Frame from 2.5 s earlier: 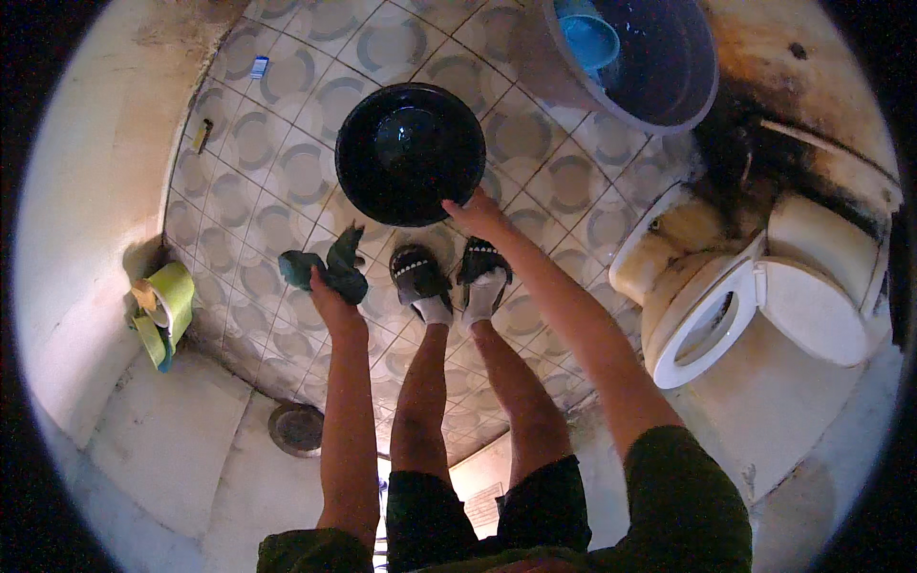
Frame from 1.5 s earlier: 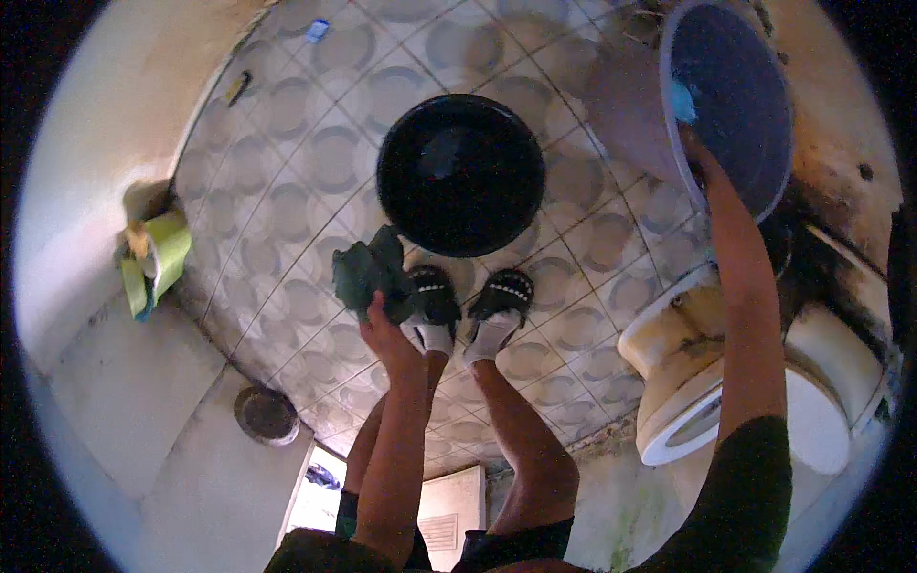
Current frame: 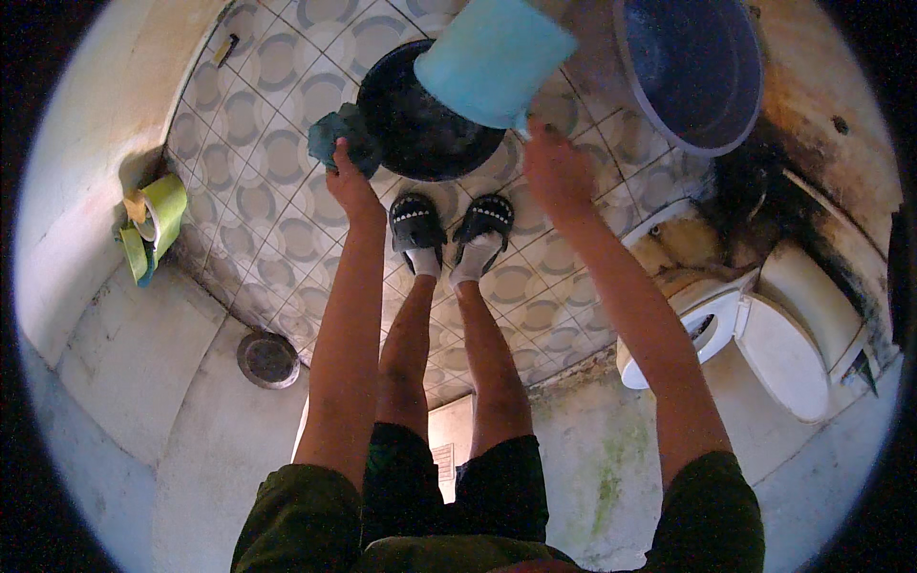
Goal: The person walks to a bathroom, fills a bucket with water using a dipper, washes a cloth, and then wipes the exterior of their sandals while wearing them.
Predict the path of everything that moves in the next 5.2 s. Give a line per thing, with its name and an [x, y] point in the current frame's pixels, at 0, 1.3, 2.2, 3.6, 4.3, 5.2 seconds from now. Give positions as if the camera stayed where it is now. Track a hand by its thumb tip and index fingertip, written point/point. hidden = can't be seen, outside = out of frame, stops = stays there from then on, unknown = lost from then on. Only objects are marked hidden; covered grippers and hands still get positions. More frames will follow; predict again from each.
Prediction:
black plastic basin: [424, 117] [424, 117] [424, 117] [427, 110] [166, 197] [187, 282]
green cloth: [342, 139] [330, 182] [369, 190] [424, 181] [366, 224] [279, 352]
blue water dipper: [494, 60] [655, 75] [485, 95] [688, 44] [563, 58] [648, 59]
left hand: [339, 140]/[345, 139] [323, 184]/[302, 179] [358, 160]/[358, 175] [415, 153]/[418, 152] [357, 189]/[363, 186] [263, 338]/[269, 327]
right hand: [537, 143]/[544, 126] [664, 213]/[666, 177] [496, 189]/[499, 157] [715, 111]/[700, 94] [559, 175]/[563, 170] [504, 242]/[498, 257]

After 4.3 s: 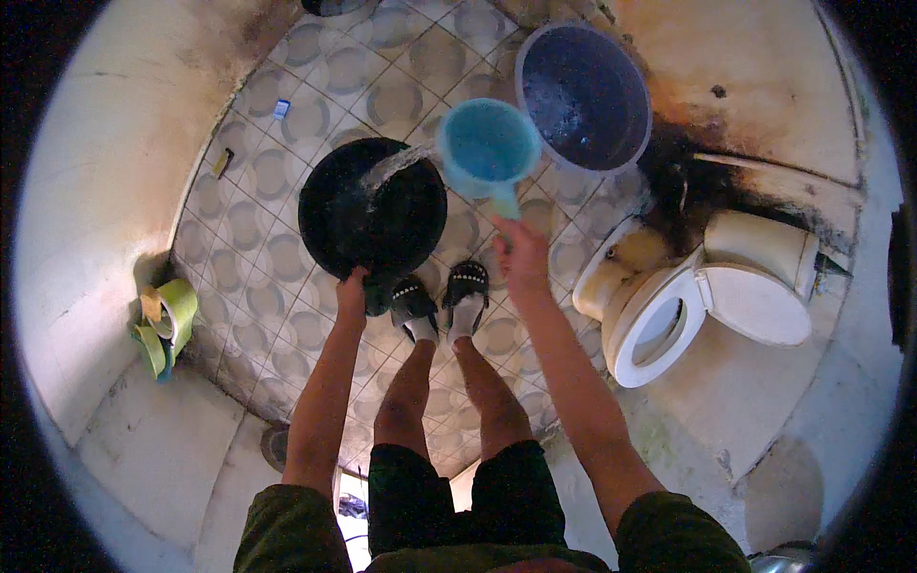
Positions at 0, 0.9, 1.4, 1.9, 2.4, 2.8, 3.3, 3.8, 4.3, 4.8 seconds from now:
black plastic basin: [372, 209] [269, 335] [305, 306] [317, 286] [308, 300] [326, 303] [277, 393] [188, 511] [241, 553] outside
green cloth: [375, 295] [315, 413] [332, 407] [340, 393] [333, 399] [345, 406] [357, 455] [312, 527] outside outside
blue water dipper: [489, 146] [550, 123] [550, 123] [550, 123] [550, 123] [550, 123] [550, 123] [550, 123] hidden hidden
black slide sandal: [467, 288] [467, 288] [464, 296] [540, 257] [502, 286] [456, 274] [431, 282] stops
left hand: [365, 268]/[368, 266] [299, 402]/[302, 394] [312, 389]/[315, 382] [316, 373]/[320, 371] [314, 385]/[316, 382] [325, 386]/[324, 384] [328, 429]/[336, 422] [309, 544]/[316, 528] outside outside
right hand: [503, 222]/[506, 219] [486, 300]/[484, 315] [474, 298]/[462, 278] [550, 247]/[555, 237] [522, 264]/[520, 250] [459, 278]/[468, 263] [384, 375]/[383, 362] [316, 533]/[303, 517] outside/[255, 563] outside

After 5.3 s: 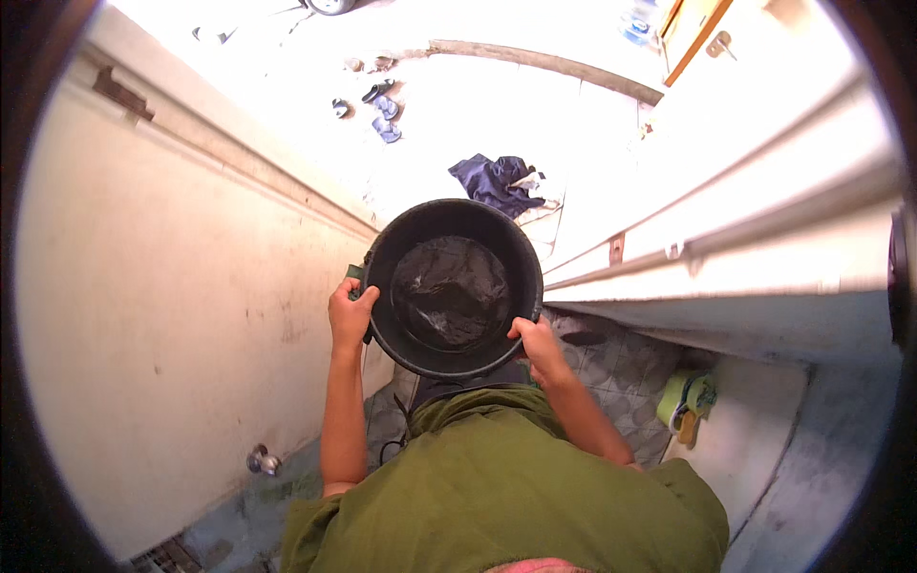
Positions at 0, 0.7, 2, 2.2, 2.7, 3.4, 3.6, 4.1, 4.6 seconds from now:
black plastic basin: [453, 289] [469, 53] outside outside outside outside outside outside outside
green cloth: [355, 278] [389, 35] outside outside outside outside outside outside outside
left hand: [373, 291]/[367, 294] [397, 45]/[395, 49] outside outside outside outside outside outside outside
right hand: [516, 329]/[515, 332] [519, 76]/[516, 80] outside/[556, 11] outside/[558, 4] outside/[567, 3] [604, 2]/[602, 7] outside/[608, 3] outside/[626, 5] [684, 7]/[683, 10]

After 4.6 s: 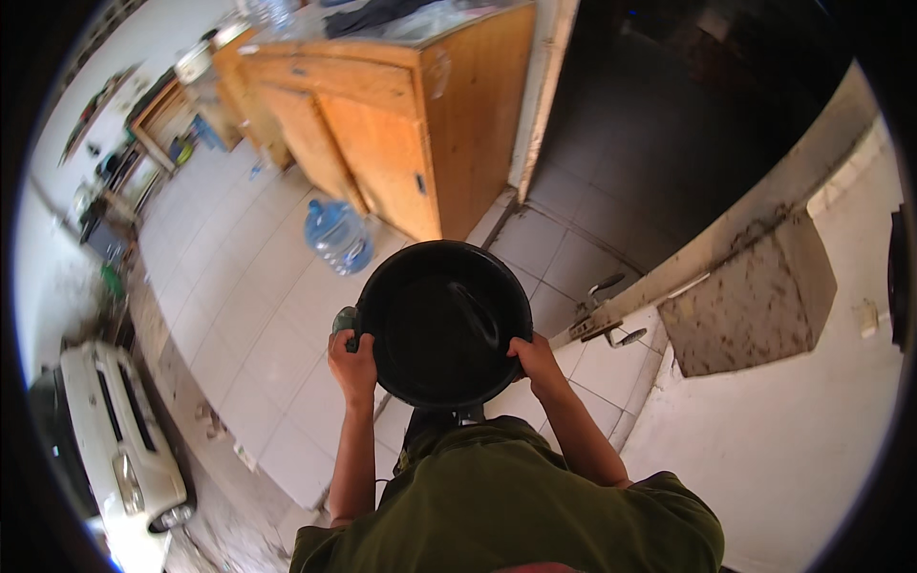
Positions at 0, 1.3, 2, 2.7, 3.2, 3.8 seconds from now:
black plastic basin: [443, 324] [623, 156] [652, 116] [667, 72] [674, 48] [677, 38]
green cloth: [345, 322] [570, 144] [621, 110] [644, 65] [651, 40] [659, 33]
cream door with metal lever handle: [745, 236] [756, 237] [752, 214] hidden hidden hidden
left hand: [366, 337]/[357, 338] [584, 138]/[586, 138] [628, 106]/[628, 107] [649, 59]/[645, 62] [656, 36]/[653, 38] [662, 28]/[658, 30]
right hand: [513, 348]/[508, 344] [611, 291]/[631, 305] [657, 223]/[655, 237] [687, 86]/[689, 90] [692, 58]/[694, 62] [693, 46]/[695, 49]

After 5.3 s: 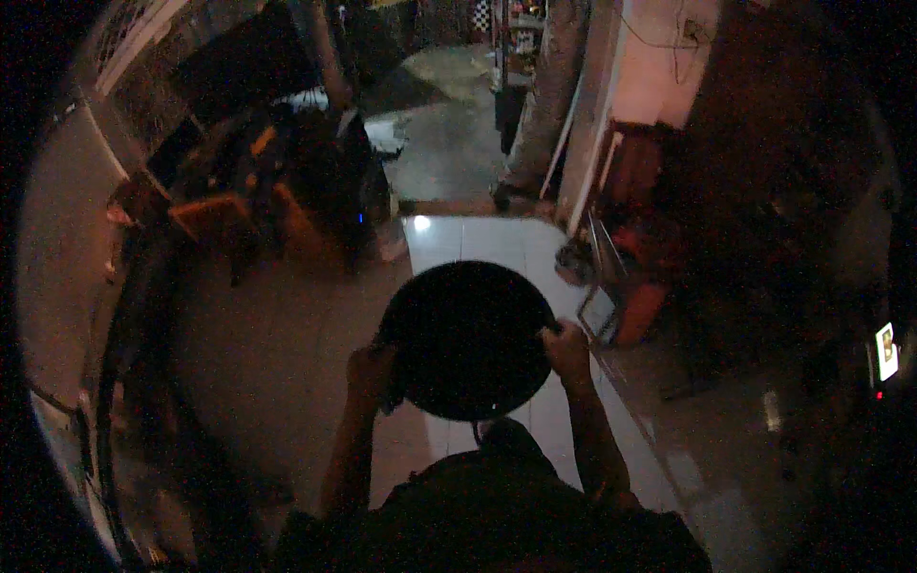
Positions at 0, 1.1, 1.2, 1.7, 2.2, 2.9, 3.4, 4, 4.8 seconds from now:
black plastic basin: [467, 340] [468, 76] [464, 65] [481, 38] [487, 28] [517, 23] [554, 28] [599, 45] [674, 89]
green cloth: [390, 398] hidden hidden [455, 37] [467, 25] [500, 20] [540, 23] [588, 37] hidden
left hand: [399, 351]/[391, 352] [437, 75]/[434, 80] [434, 65]/[431, 69] [459, 37]/[457, 41] [470, 26]/[468, 29] [507, 18]/[505, 20] [547, 23]/[547, 25] [596, 37]/[594, 39] [669, 83]/[667, 83]
right hand: [545, 324]/[552, 326] [495, 73]/[498, 77] [488, 63]/[492, 68] [501, 37]/[502, 40] [503, 28]/[504, 30] [526, 28]/[528, 29] [560, 33]/[562, 35] [603, 52]/[605, 55] [678, 94]/[679, 98]

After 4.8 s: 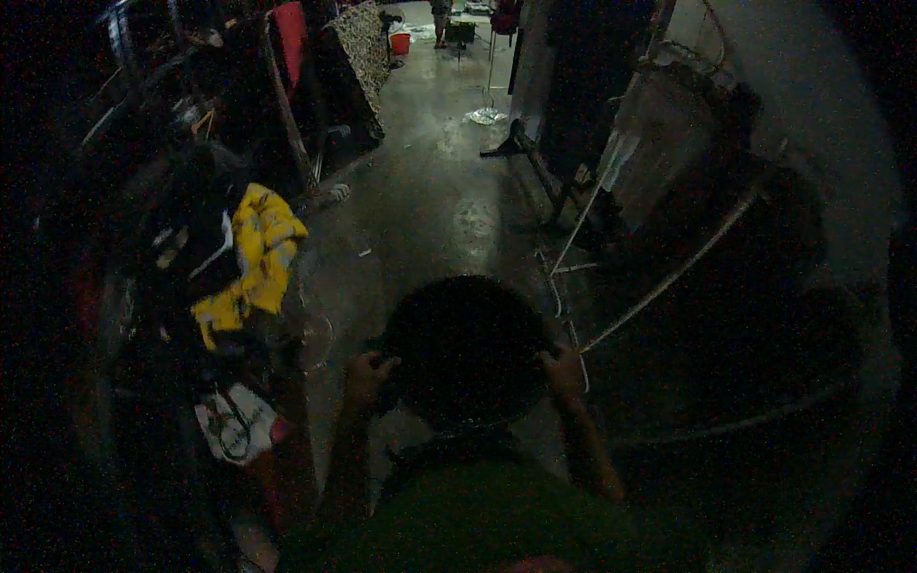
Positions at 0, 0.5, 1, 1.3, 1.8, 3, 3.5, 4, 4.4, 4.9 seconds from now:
black plastic basin: [466, 352] [496, 113] [489, 46] [478, 28] [427, 21] [445, 7] outside outside [524, 4] [541, 14]
green cloth: hidden hidden [461, 51] [455, 33] [405, 26] [430, 5] [457, 0] outside [510, 1] [529, 12]
left hand: [396, 361]/[385, 366] [460, 115]/[454, 122] [463, 44]/[459, 49] [456, 28]/[454, 31] [408, 22]/[407, 23] [432, 6]/[429, 7] outside outside [515, 1]/[513, 2] [530, 12]/[528, 13]
right hand: [539, 355]/[544, 347] [534, 118]/[540, 119] [515, 47]/[519, 50] [500, 29]/[502, 31] [449, 20]/[451, 21] [457, 7]/[459, 9] [482, 1]/[483, 3] [513, 2]/[514, 3] [532, 6]/[533, 7] [549, 16]/[551, 18]

